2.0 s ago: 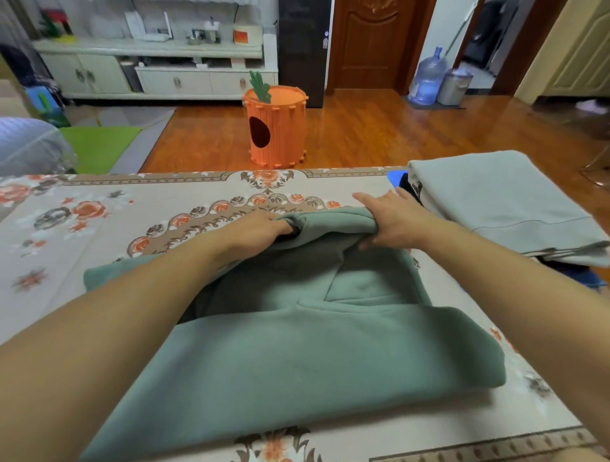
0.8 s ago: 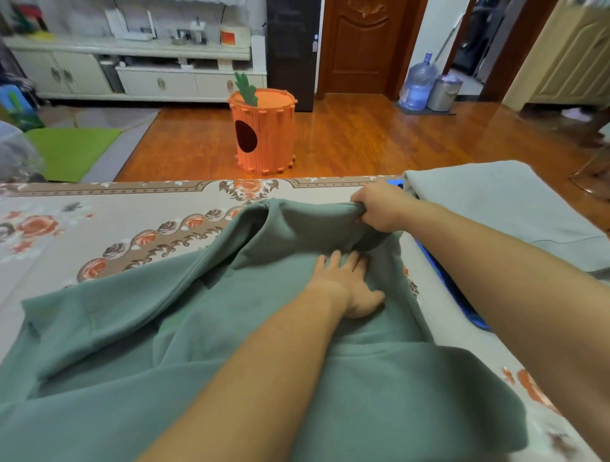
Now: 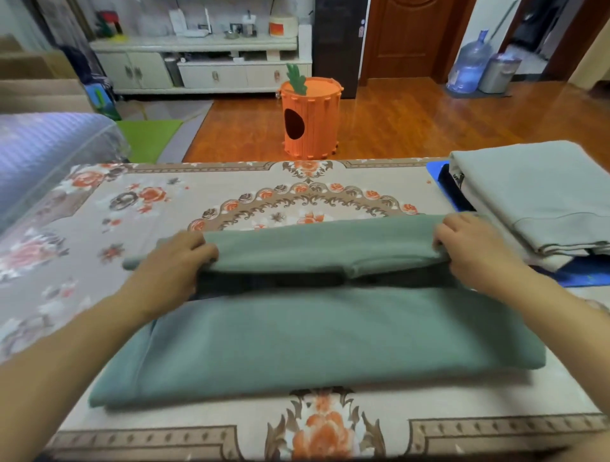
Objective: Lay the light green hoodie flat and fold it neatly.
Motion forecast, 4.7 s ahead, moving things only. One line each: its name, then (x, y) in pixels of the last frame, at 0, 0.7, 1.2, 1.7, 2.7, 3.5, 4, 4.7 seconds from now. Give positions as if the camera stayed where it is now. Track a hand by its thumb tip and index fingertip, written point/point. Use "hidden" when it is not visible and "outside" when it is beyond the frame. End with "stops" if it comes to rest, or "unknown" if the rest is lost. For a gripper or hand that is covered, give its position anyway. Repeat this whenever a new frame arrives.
light green hoodie: (319, 305) (304, 305) (311, 311) (317, 308) (317, 308) (329, 308) (225, 319) (314, 303)
left hand: (188, 274)/(207, 262) (379, 295)/(380, 263) (371, 278)/(378, 258) (346, 256)/(343, 236) (178, 334)/(195, 296) (176, 291)/(152, 306) (40, 281)/(4, 286) (372, 274)/(357, 258)
right hand: (468, 259)/(446, 246) (402, 256)/(423, 232) (407, 244)/(429, 225) (373, 248)/(390, 227) (342, 305)/(323, 279) (323, 279)/(325, 253) (255, 307)/(256, 275) (391, 242)/(372, 254)

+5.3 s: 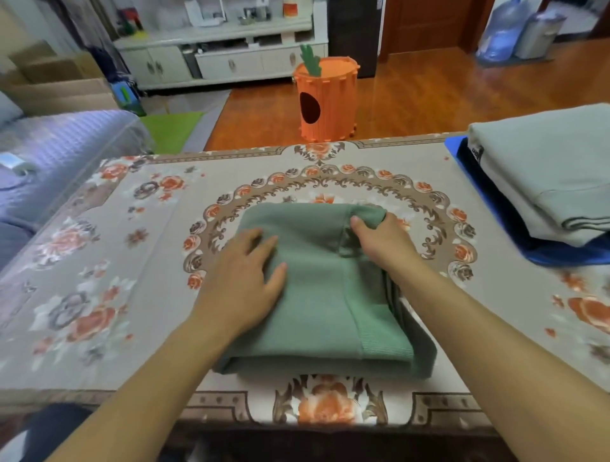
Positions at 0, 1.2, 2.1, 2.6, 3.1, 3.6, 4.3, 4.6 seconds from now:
light green hoodie: (319, 291) (315, 273) (318, 276) (361, 278) outside outside stops
left hand: (284, 257)/(277, 231) (298, 326)/(323, 304) (269, 260)/(243, 243) (308, 265)/(326, 272) (609, 82)/(583, 84) (577, 93)/(566, 68) (524, 171)/(514, 148) (254, 226)/(256, 210)
right hand: (351, 214)/(371, 213) (355, 220)/(382, 216) (359, 252)/(388, 223) (415, 257)/(403, 262) outside outside (561, 126)/(566, 118) (318, 198)/(316, 170)

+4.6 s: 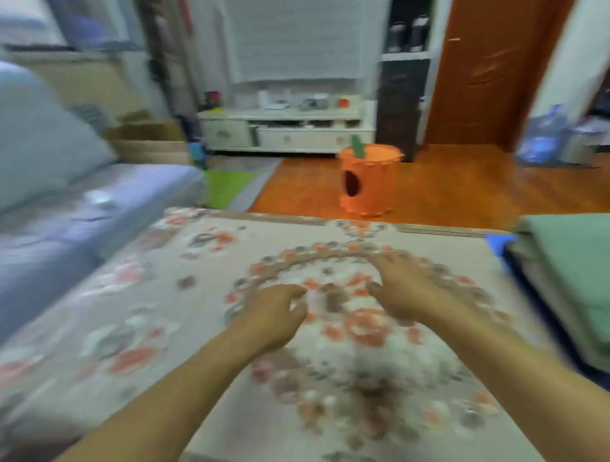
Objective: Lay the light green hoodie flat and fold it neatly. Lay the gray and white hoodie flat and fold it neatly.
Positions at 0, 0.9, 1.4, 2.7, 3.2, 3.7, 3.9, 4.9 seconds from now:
gray and white hoodie: hidden outside outside outside outside (362, 285) (388, 342) (428, 343)
left hand: (306, 298)/(309, 281) outside outside outside unknown
right hand: (367, 280)/(367, 253) outside outside outside outside (454, 198)/(455, 194) (425, 325)/(418, 313) (408, 198)/(395, 197)

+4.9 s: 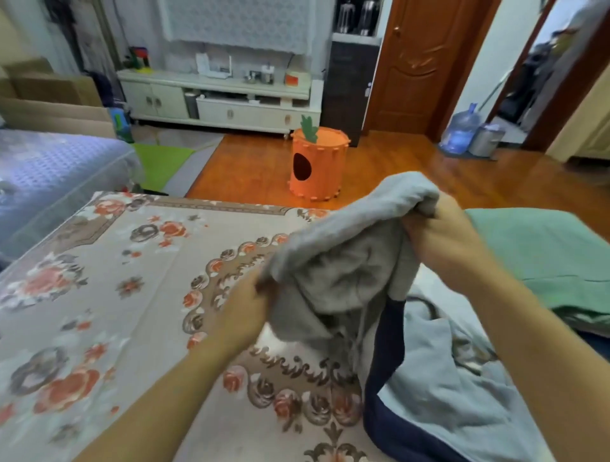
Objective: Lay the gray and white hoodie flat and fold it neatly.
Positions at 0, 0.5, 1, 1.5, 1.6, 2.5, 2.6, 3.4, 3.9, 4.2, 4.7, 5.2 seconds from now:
gray and white hoodie: (410, 343) (423, 268) (439, 170) (410, 150) (411, 78) (305, 351) (304, 357) (305, 305) (292, 324) (282, 316) stops

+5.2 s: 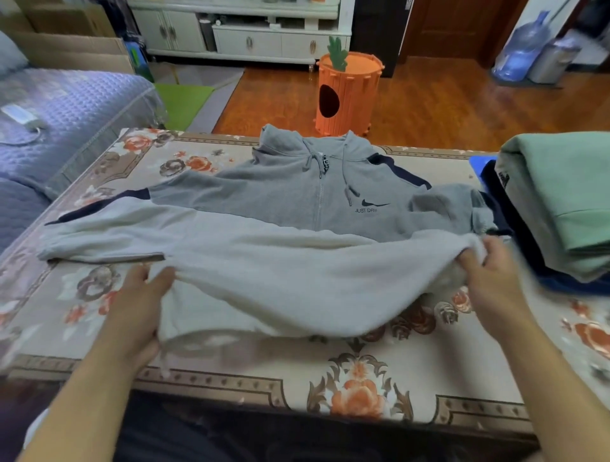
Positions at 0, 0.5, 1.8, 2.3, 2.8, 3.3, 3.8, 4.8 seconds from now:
gray and white hoodie: (310, 243) (320, 276) (305, 299) (304, 269) (308, 110) (309, 249) (304, 265) (296, 237)
left hand: (175, 270)/(178, 263) (177, 349)/(151, 314) (126, 420)/(124, 419) (140, 304)/(146, 307) (54, 136)/(78, 129) (178, 335)/(167, 348) (159, 360)/(155, 360) (209, 166)/(201, 161)
right hand: (458, 243)/(462, 241) (468, 358)/(483, 326) (495, 429)/(457, 400) (470, 336)/(470, 337) (557, 168)/(542, 141) (456, 342)/(455, 345) (441, 344)/(448, 343) (274, 212)/(283, 195)

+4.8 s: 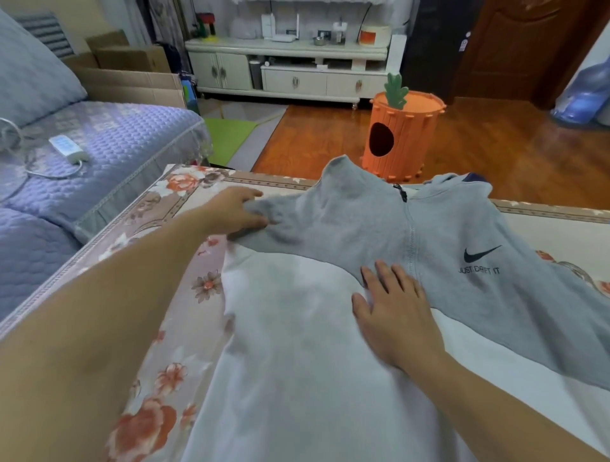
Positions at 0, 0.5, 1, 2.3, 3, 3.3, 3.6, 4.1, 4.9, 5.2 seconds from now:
gray and white hoodie: (381, 324) (384, 328) (389, 325) (366, 344) (409, 372) (417, 357) (415, 362) (400, 346) (397, 290) (405, 303)
left hand: (270, 220)/(259, 212) (254, 255)/(280, 241) (285, 234)/(286, 232) (310, 336)/(294, 291) (283, 388)/(258, 340) (370, 378)/(359, 337) (389, 386)/(376, 336) (385, 341)/(374, 333) (334, 179)/(331, 189) (313, 239)/(333, 231)
right hand: (360, 293)/(367, 265) (359, 294)/(367, 266) (361, 294)/(367, 267) (373, 298)/(377, 274) outside outside outside outside (482, 164)/(477, 165) (542, 290)/(526, 297)

